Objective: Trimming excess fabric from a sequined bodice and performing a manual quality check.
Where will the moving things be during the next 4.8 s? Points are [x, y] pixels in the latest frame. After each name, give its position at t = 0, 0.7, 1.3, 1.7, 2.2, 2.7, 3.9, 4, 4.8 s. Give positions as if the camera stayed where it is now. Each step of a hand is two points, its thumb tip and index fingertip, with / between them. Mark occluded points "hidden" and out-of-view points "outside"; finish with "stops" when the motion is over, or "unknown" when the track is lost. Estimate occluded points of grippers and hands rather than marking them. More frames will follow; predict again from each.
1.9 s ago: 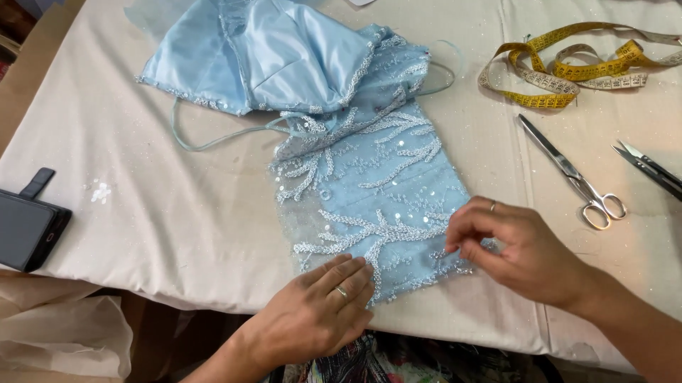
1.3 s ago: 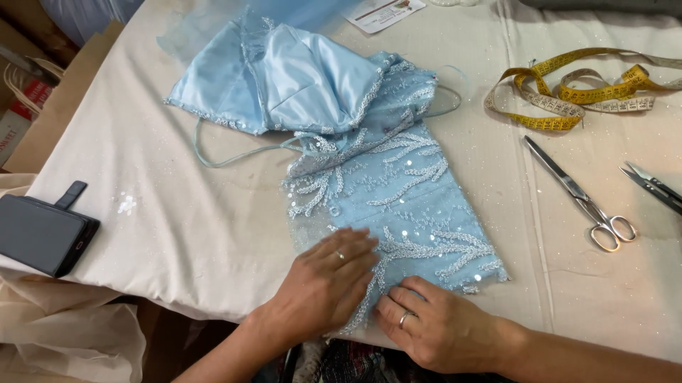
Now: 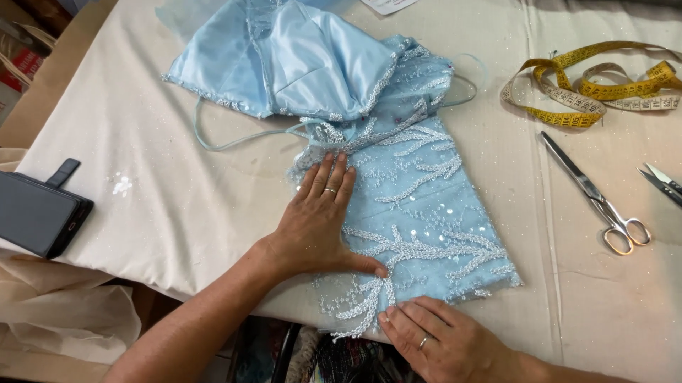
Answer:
left hand: [383, 278]/[353, 165] [383, 279]/[353, 166] [384, 280]/[353, 167] [384, 279]/[353, 166] [385, 278]/[355, 167] [385, 279]/[356, 166] [385, 308]/[389, 294] [387, 307]/[387, 296] [381, 295]/[390, 287]
right hand: [389, 337]/[381, 321] [400, 297]/[401, 269] [394, 281]/[392, 275] [397, 289]/[394, 282] [396, 293]/[395, 286] [394, 296]/[393, 290] [399, 293]/[396, 287] [398, 293]/[396, 287] [389, 279]/[389, 280]

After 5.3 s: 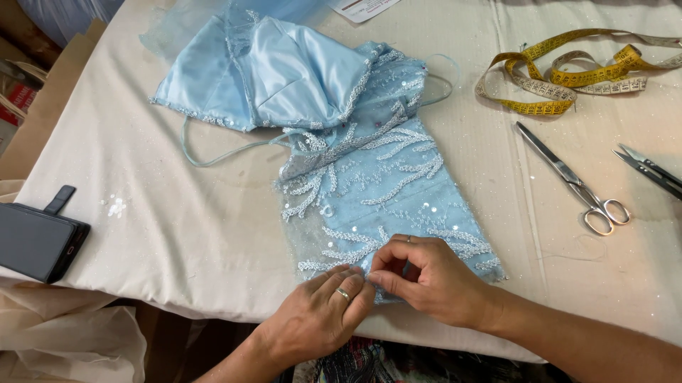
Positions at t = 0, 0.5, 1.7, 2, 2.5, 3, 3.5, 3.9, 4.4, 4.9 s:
light blue sequined bodice: [350, 156] [349, 157] [349, 157] [349, 158] [349, 158] [349, 159] [347, 159] [347, 157] [345, 158] [334, 161]
left hand: [362, 292]/[369, 285] [364, 302]/[368, 293] [368, 282]/[371, 282] [364, 280]/[371, 284] [364, 278]/[371, 280] [366, 276]/[370, 280] [365, 279]/[368, 280] [368, 285]/[374, 279] [388, 344]/[378, 289] outside/[381, 297]
right hand: [370, 277]/[372, 280] [387, 309]/[390, 307] [382, 311]/[391, 306] [381, 302]/[389, 301] [378, 300]/[387, 299] [380, 298]/[393, 305] [375, 295]/[388, 299] [377, 313]/[387, 294] [538, 194]/[526, 192] [579, 109]/[612, 99]

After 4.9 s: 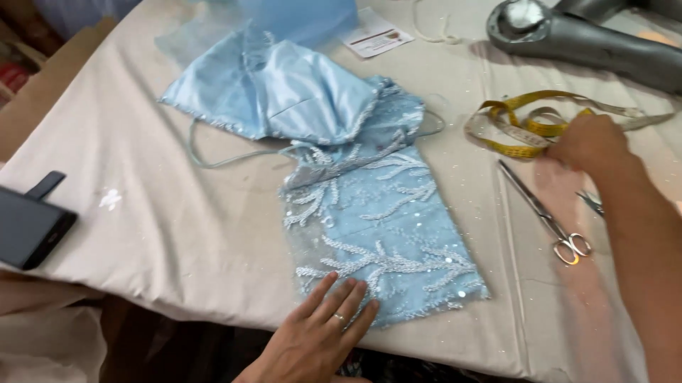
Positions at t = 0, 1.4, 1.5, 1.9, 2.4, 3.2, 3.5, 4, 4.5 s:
large silver scissors: [547, 217] [547, 217] [547, 217] [547, 217] [547, 217] [549, 214] [558, 201] [335, 211] [342, 221]
teal-headed sewing pin: hidden [356, 248] [356, 248] [446, 207] [495, 215] stops
left hand: outside/[380, 302] [353, 289]/[346, 272] [353, 289]/[347, 271] [287, 251]/[281, 219] [285, 208]/[286, 220] [371, 220]/[366, 234] [375, 222]/[387, 215] [320, 223]/[329, 238] [362, 236]/[363, 290]
right hand: [550, 154]/[575, 149] [359, 253]/[360, 251] [359, 254]/[358, 252] [449, 206]/[449, 205] [524, 208]/[524, 198] [555, 251]/[572, 234] [534, 251]/[559, 254] [357, 248]/[369, 242] [381, 252]/[374, 244]

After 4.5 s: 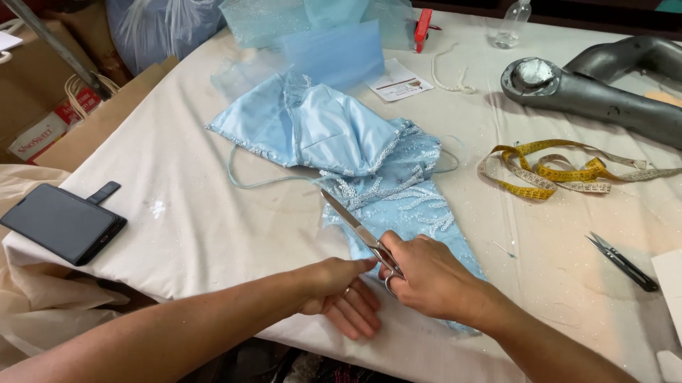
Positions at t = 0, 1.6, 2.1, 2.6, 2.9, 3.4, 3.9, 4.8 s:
large silver scissors: [367, 236] hidden hidden hidden [559, 241] [554, 252] stops
black thread snips: [623, 263] [623, 263] [623, 263] [623, 263] [623, 263] [588, 218] [422, 304] [417, 293]
left hand: [379, 258]/[377, 311] [405, 266]/[397, 269] [402, 266]/[398, 270] [404, 267]/[405, 271] [399, 264]/[403, 269] [403, 264]/[406, 269] [408, 264]/[403, 271] [407, 263]/[400, 270]

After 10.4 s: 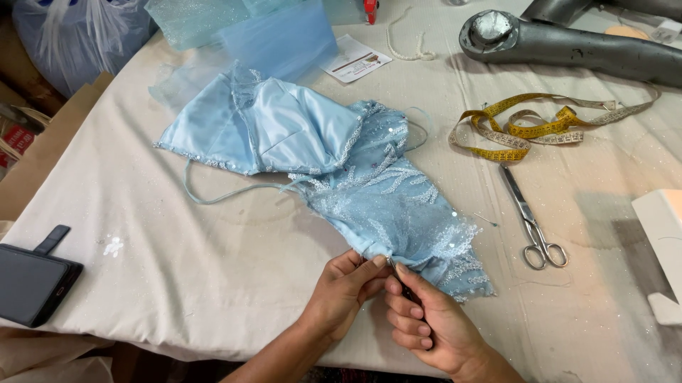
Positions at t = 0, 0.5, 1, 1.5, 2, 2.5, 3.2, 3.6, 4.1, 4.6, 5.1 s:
light blue sequined bodice: [342, 180] [342, 180] [337, 181] [335, 181] [333, 181] [333, 181] [326, 182] stops
black thread snips: [405, 288] [406, 291] [437, 287] [423, 274] [421, 265] [416, 265] [383, 255] [379, 257] stops
right hand: [400, 264]/[395, 291] [400, 266]/[398, 294] [418, 255]/[412, 299] [399, 252]/[408, 291] [393, 254]/[414, 289] [395, 255]/[416, 282] [373, 249]/[414, 269] [371, 250]/[411, 269] [369, 251]/[413, 268] [368, 252]/[412, 264] [374, 254]/[414, 263]

